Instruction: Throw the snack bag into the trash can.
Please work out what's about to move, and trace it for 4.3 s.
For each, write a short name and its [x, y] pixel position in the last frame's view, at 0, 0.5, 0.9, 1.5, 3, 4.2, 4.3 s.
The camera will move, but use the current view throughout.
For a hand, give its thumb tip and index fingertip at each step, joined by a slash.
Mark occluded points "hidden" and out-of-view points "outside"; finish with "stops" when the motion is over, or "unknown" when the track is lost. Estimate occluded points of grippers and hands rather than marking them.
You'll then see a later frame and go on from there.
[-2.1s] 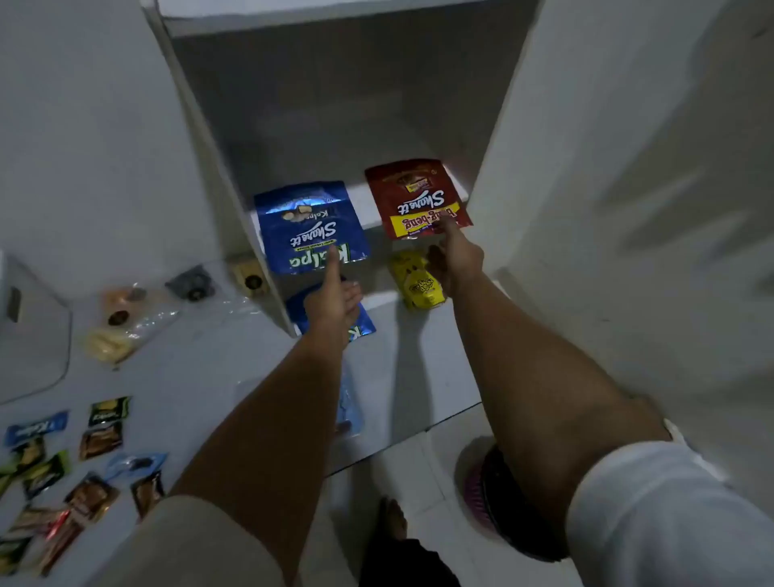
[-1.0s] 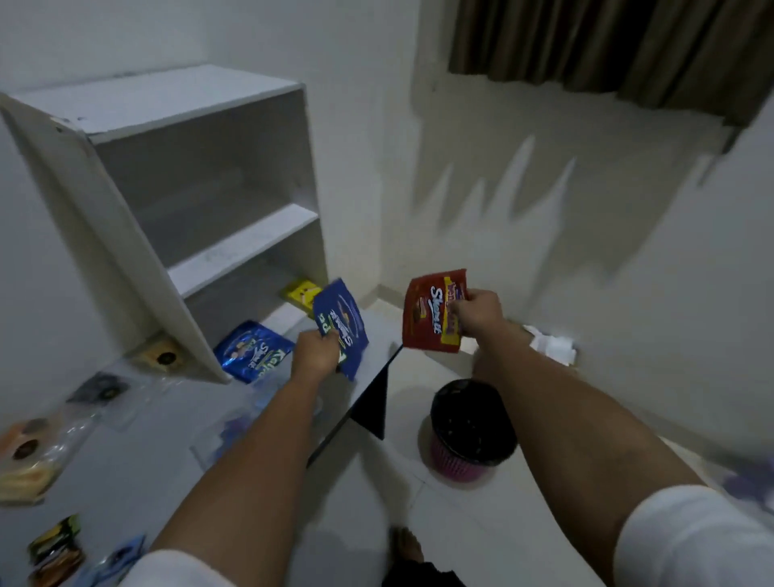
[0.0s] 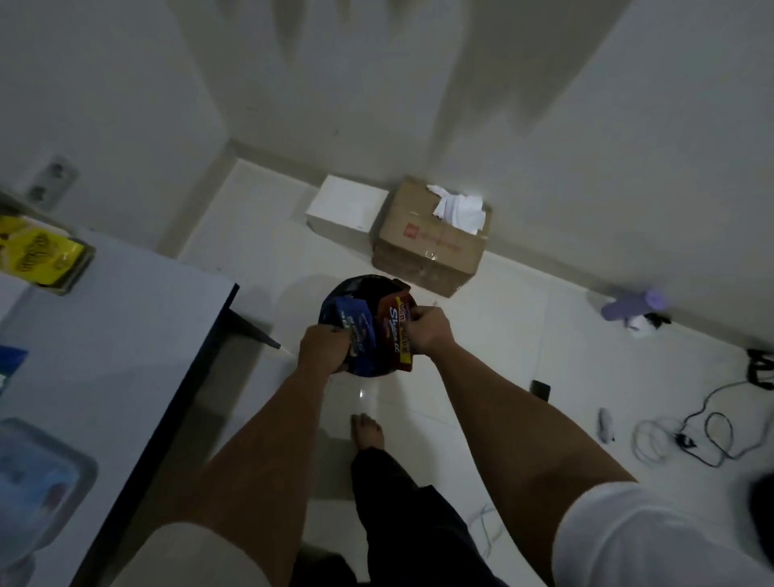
red Beng-Beng snack bag: [394, 329] [368, 331] stops
blue Kalpa snack bag: [8, 363] [8, 363] [8, 363] outside outside [353, 311] [359, 311]
yellow snack package: [39, 253] [39, 253] [39, 253] [39, 253] [2, 266] [395, 303] [395, 302]
left hand: [348, 336]/[347, 349] [257, 335]/[247, 346] [40, 385]/[60, 404] outside outside [336, 310]/[335, 306] [349, 310]/[337, 302]
right hand: [405, 328]/[402, 331] [338, 289]/[340, 285] [180, 292]/[192, 273] [44, 275]/[67, 265] [6, 285]/[34, 287] [404, 307]/[408, 312] [408, 303]/[420, 310]

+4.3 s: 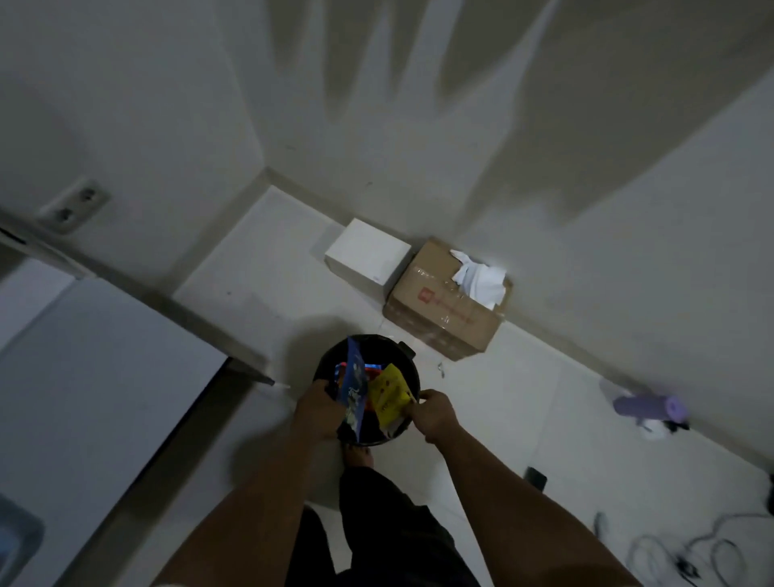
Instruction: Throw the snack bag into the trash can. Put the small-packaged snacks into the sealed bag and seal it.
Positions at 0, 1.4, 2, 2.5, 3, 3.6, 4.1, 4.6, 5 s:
left hand: [338, 406]/[330, 390] outside outside outside outside unknown
right hand: [403, 408]/[414, 414] outside outside outside outside outside unknown

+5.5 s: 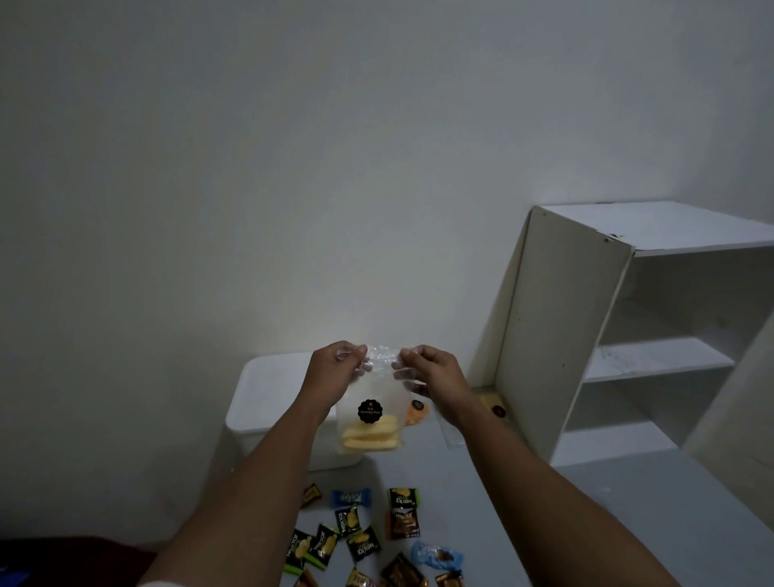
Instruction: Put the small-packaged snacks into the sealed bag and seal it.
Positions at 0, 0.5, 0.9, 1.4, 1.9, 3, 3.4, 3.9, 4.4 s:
clear zip bag of yellow sticks: [371, 413] [377, 409] [383, 417] [383, 416] [385, 414] [401, 414] [429, 425] [407, 380] [387, 380]
left hand: [363, 347]/[365, 360] [352, 351]/[368, 361] [378, 357]/[384, 365] [364, 346]/[376, 365] [381, 356]/[386, 366] [384, 351]/[397, 369] [406, 380]/[419, 391] [408, 396]/[382, 389] [405, 404]/[375, 388]
right hand: [404, 353]/[400, 361] [413, 348]/[410, 365] [399, 362]/[400, 368] [416, 354]/[412, 366] [410, 364]/[409, 370] [435, 365]/[431, 372] [455, 411]/[452, 412] [424, 383]/[418, 381] [416, 390]/[411, 391]

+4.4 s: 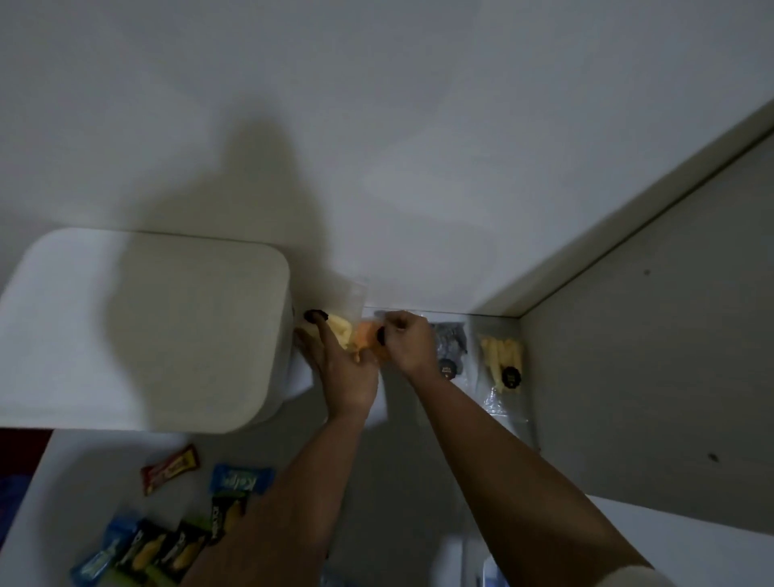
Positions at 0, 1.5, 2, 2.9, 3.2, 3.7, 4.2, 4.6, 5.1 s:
clear zip bag of yellow sticks: [328, 322] [218, 482] stops
clear zip bag of orange snacks: [371, 336] [352, 524] outside outside outside outside outside outside outside
left hand: [359, 351]/[313, 315] [348, 450]/[345, 489] outside outside outside outside outside outside outside
right hand: [386, 328]/[378, 323] [362, 489]/[352, 486] [257, 566]/[244, 583] outside outside outside outside outside outside

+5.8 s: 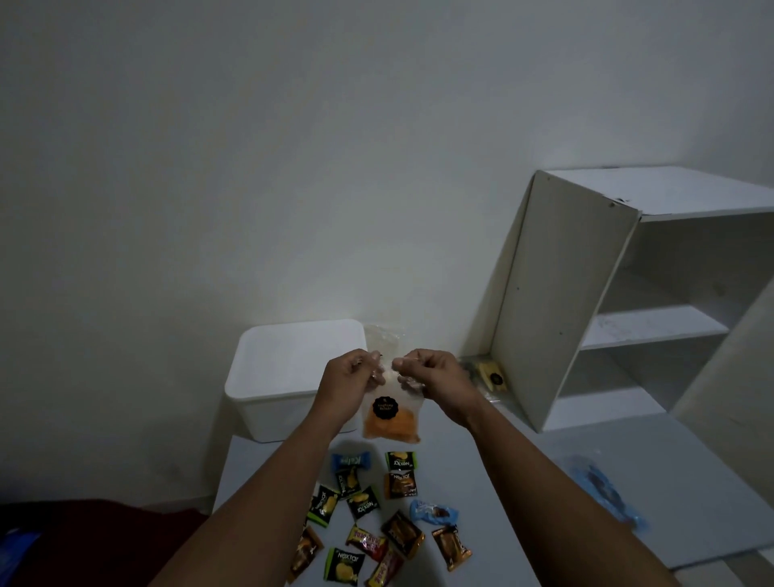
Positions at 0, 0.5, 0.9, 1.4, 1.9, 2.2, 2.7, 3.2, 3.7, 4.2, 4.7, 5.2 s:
clear zip bag of orange snacks: [389, 408] [384, 409] [385, 418] [376, 419] [384, 409] [400, 407] [414, 398] [403, 397] [410, 400] [421, 403] [434, 385] [415, 356]
left hand: [374, 354]/[382, 370] [376, 360]/[382, 376] [369, 361]/[378, 378] [371, 362]/[373, 379] [384, 371]/[386, 387] [397, 361]/[396, 379] [414, 360]/[416, 375] [407, 367]/[408, 381] [403, 378]/[406, 392] [412, 377]/[420, 379] [425, 378]/[428, 376] [408, 369]/[402, 373]
right hand: [394, 363]/[397, 373] [396, 370]/[398, 382] [402, 374]/[395, 381] [381, 379]/[373, 372] [397, 375]/[402, 386] [410, 369]/[415, 381] [426, 361]/[424, 367] [418, 365]/[415, 369] [418, 390]/[412, 387] [451, 379]/[442, 382] [447, 389]/[443, 389] [427, 357]/[423, 354]

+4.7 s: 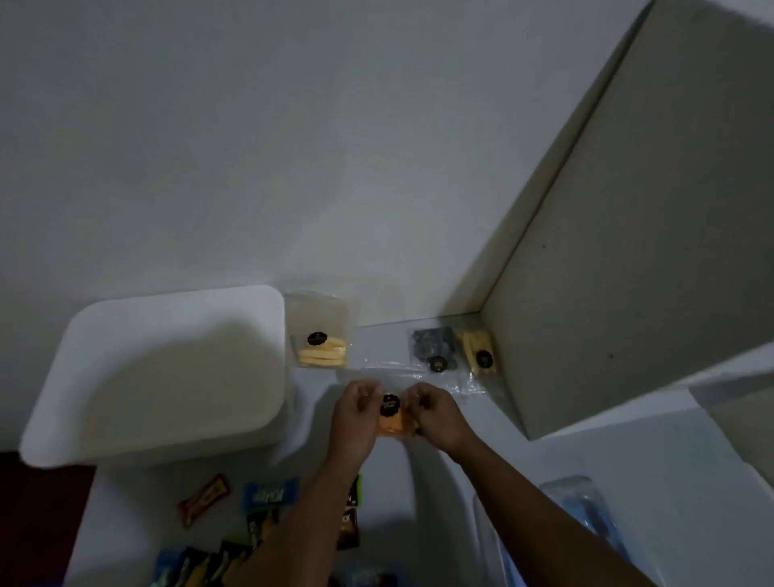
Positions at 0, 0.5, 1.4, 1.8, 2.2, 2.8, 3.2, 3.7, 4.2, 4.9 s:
clear zip bag of orange snacks: [391, 405] [373, 331] stops
clear zip bag of dark snacks: [435, 355] [435, 355] [432, 364] [444, 406] [399, 535] outside outside outside outside outside
left hand: [379, 393]/[383, 389] [361, 350]/[353, 352] [426, 404]/[422, 396] [444, 414]/[427, 421] [403, 501]/[400, 545] outside outside outside outside outside
right hand: [411, 403]/[405, 410] [391, 330]/[385, 328] [458, 394]/[458, 383] [449, 377]/[447, 370] [418, 501]/[414, 478] outside outside outside outside outside

